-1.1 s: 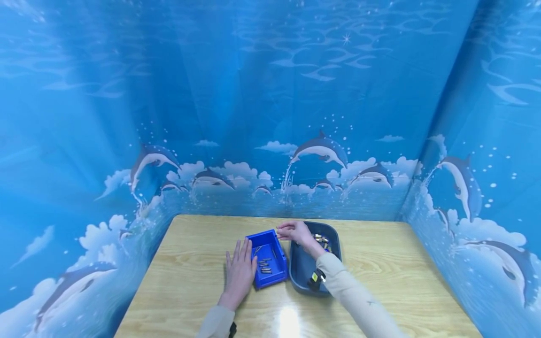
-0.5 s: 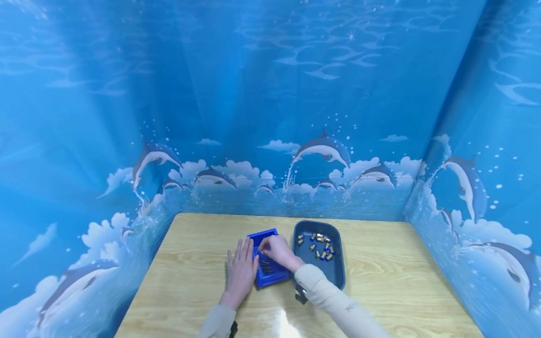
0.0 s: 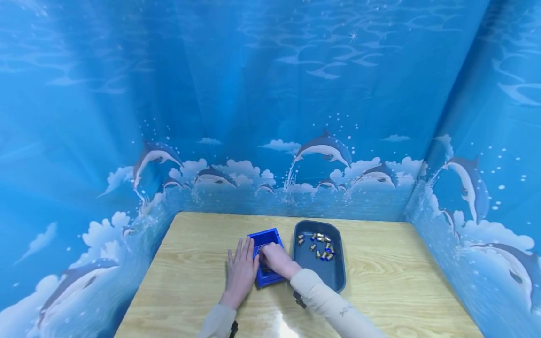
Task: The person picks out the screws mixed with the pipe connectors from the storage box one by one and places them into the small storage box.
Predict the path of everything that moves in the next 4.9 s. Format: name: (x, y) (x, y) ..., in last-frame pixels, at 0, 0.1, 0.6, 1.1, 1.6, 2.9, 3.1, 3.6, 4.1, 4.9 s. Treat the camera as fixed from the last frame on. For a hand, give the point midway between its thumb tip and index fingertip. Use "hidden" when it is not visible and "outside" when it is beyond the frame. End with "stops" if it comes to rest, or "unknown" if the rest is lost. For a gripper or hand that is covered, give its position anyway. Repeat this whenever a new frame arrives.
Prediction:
right hand: (262, 258) (263, 260) (259, 253) (274, 236) (305, 233) (327, 246) stops

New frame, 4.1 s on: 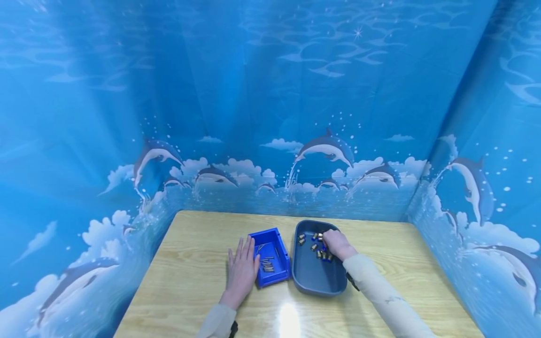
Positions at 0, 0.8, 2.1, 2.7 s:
small metal screw: hidden hidden (301, 243) (265, 246)
right hand: (328, 245) (327, 247) (299, 238) (268, 247)

